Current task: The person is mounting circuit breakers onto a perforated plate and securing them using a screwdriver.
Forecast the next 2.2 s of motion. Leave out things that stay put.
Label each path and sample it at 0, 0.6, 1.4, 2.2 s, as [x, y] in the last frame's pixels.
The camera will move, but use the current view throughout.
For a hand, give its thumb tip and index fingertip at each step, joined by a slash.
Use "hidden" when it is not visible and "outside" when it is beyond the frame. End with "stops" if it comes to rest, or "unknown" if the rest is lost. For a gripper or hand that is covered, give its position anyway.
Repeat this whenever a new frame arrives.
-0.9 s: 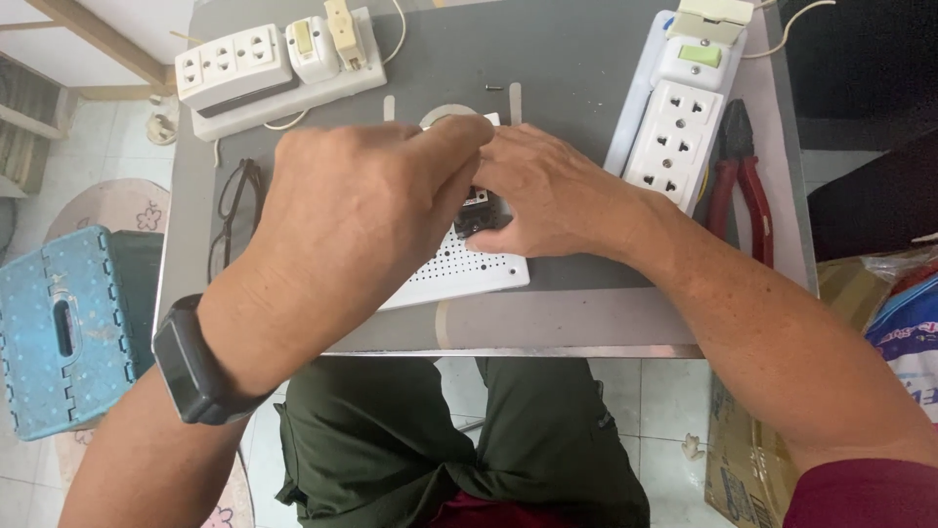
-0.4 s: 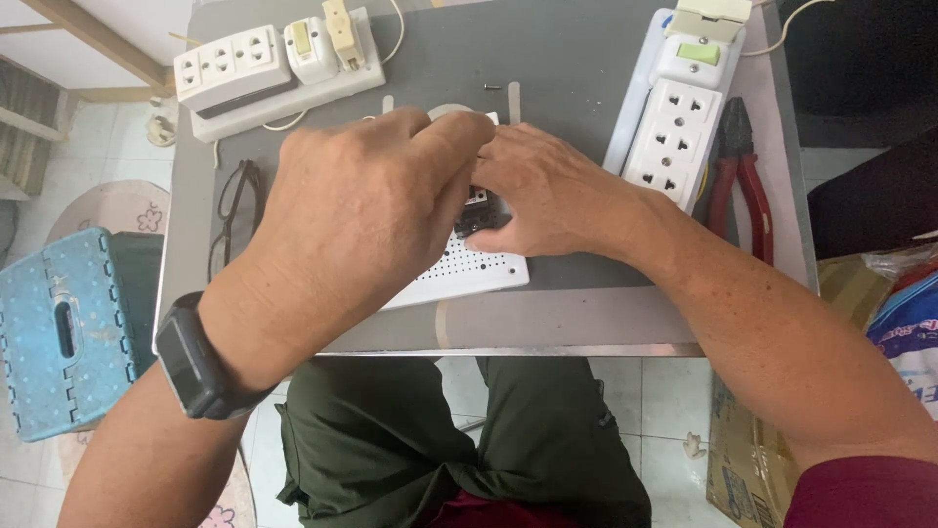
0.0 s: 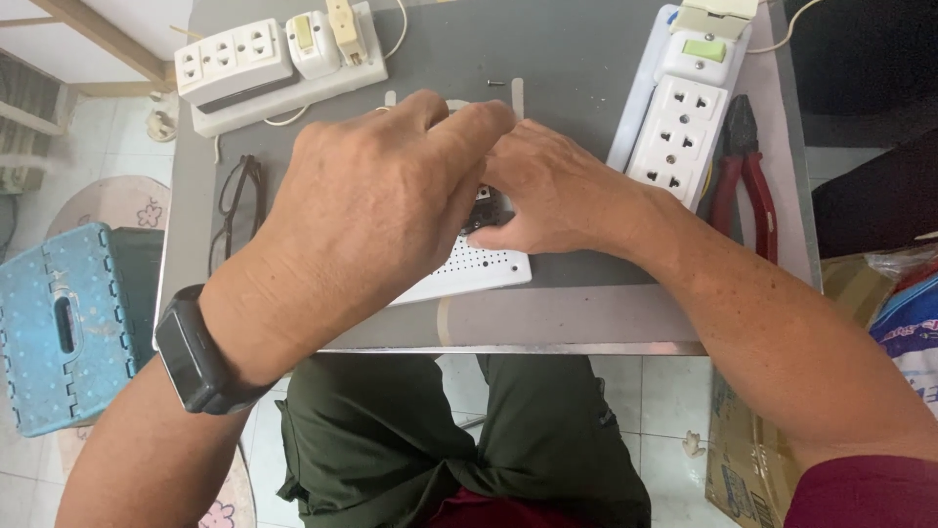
left hand: [460, 144]/[487, 129] [476, 134]/[439, 167] [457, 124]/[431, 173] [431, 173]/[444, 185]
right hand: [471, 236]/[480, 204] [472, 234]/[468, 204] [472, 238]/[473, 194] [474, 226]/[466, 189]

